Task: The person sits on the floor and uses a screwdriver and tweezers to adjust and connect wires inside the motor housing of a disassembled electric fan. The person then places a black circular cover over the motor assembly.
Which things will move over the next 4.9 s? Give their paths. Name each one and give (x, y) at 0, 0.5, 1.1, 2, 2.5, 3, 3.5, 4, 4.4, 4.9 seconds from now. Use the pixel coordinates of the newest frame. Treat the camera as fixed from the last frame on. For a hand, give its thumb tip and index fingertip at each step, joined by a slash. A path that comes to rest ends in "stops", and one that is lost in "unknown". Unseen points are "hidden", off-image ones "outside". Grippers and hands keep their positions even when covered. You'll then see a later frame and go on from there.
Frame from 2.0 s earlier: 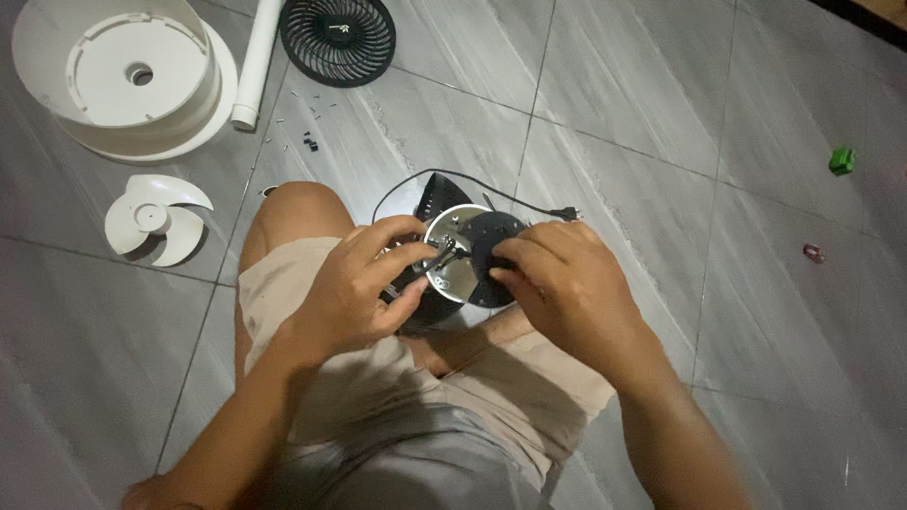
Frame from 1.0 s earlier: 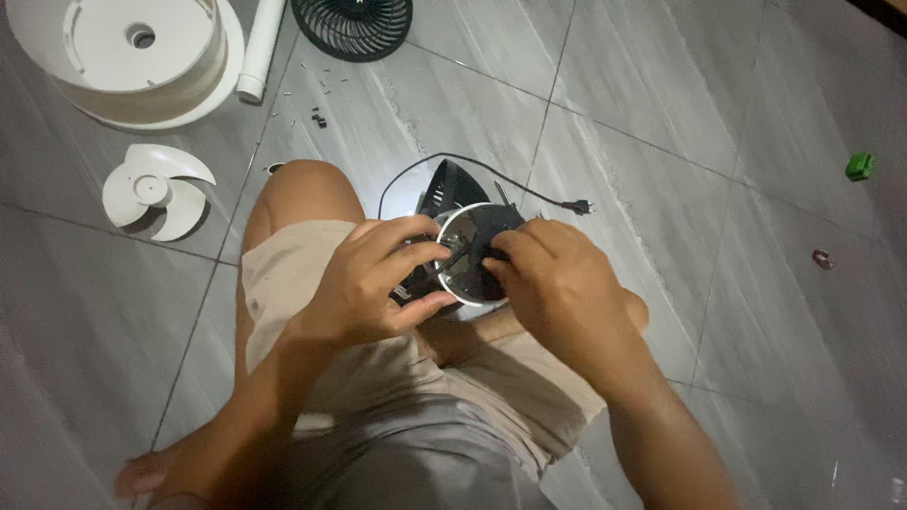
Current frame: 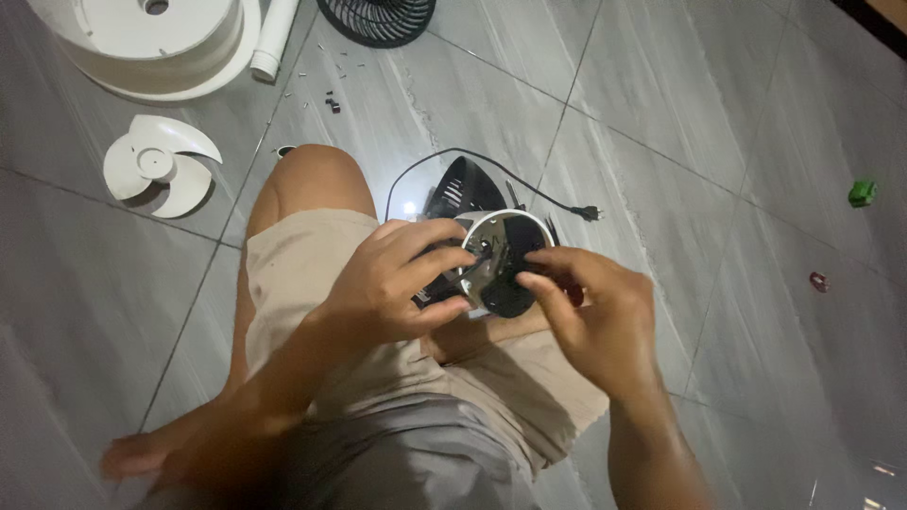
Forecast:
black circular motor cover: (516, 265) (508, 263) (505, 262) (502, 264) (505, 269) (518, 275) (507, 274) (506, 270) (502, 271) (501, 277)
left hand: (462, 307)/(465, 259) (465, 309)/(464, 261) (465, 306)/(464, 258) (478, 307)/(461, 258) (486, 299)/(469, 258) (490, 321)/(471, 271) (493, 327)/(473, 267) (494, 313)/(472, 262) (465, 320)/(474, 262) (447, 259)/(465, 247)
right hand: (525, 279)/(537, 258) (504, 273)/(513, 258) (497, 271)/(508, 252) (495, 278)/(503, 260) (495, 276)/(507, 264) (511, 294)/(517, 274) (495, 286)/(508, 269) (500, 284)/(506, 267) (495, 283)/(504, 266) (492, 290)/(500, 271)

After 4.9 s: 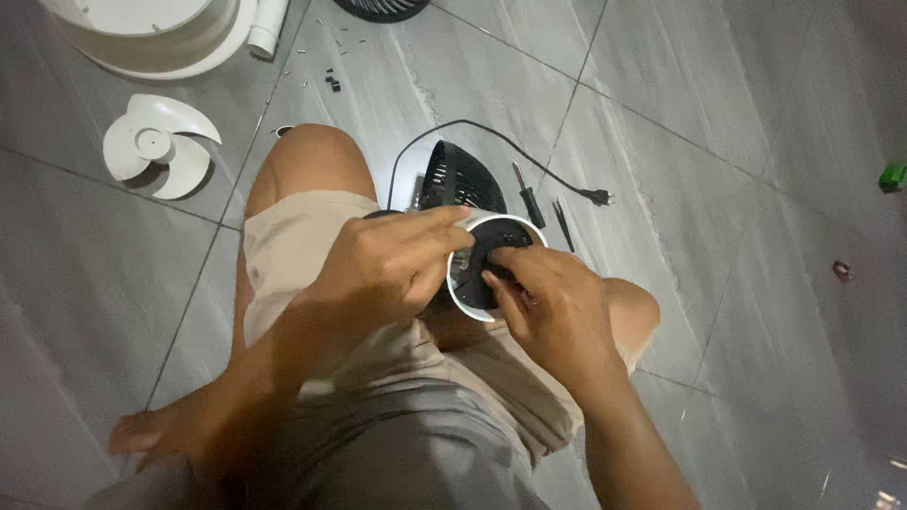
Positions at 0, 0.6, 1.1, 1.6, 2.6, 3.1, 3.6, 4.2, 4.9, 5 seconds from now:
left hand: (440, 247)/(459, 234) (455, 251)/(439, 250) (456, 269)/(439, 267) (459, 258)/(452, 251) (462, 249)/(449, 237) stops
right hand: (488, 279)/(496, 259) (486, 281)/(495, 259) (484, 281)/(495, 260) (481, 274)/(490, 258) (486, 268)/(494, 253) (487, 269)/(495, 254) (487, 269)/(493, 255) (484, 266)/(493, 252) (549, 267)/(591, 211) (525, 272)/(565, 206)

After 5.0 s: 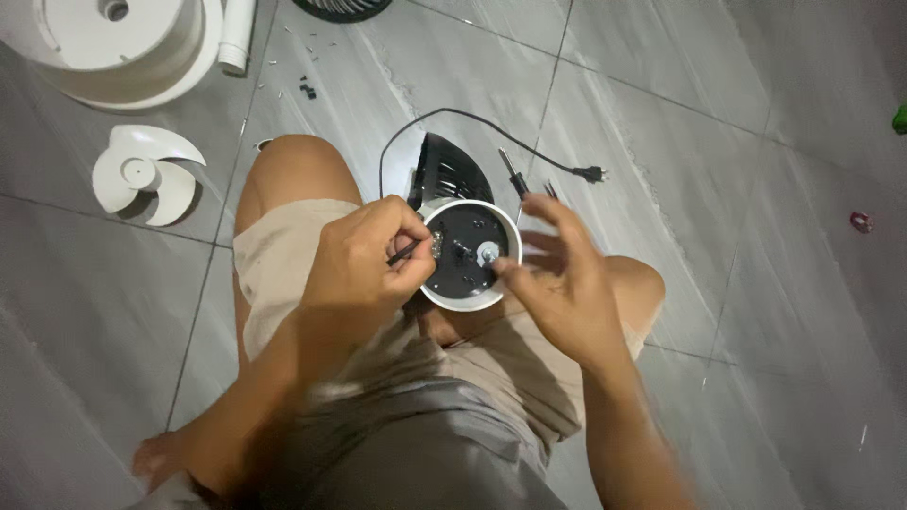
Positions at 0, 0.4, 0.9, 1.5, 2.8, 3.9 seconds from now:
white cylindrical fan motor housing: (469, 255) (473, 254) (474, 256) (471, 255) (456, 237) (502, 251)
black circular motor cover: (466, 251) (471, 250) (469, 252) (468, 252) (460, 235) (515, 265)
left hand: (427, 244)/(417, 237) (437, 250)/(422, 235) (455, 334)/(459, 238) (452, 305)/(461, 230) (450, 282)/(453, 216) (498, 279)/(494, 255)
right hand: (499, 264)/(533, 192) (482, 269)/(493, 214) (485, 270)/(497, 219) (482, 270)/(493, 220) (573, 384)/(567, 365) (401, 100)/(397, 95)

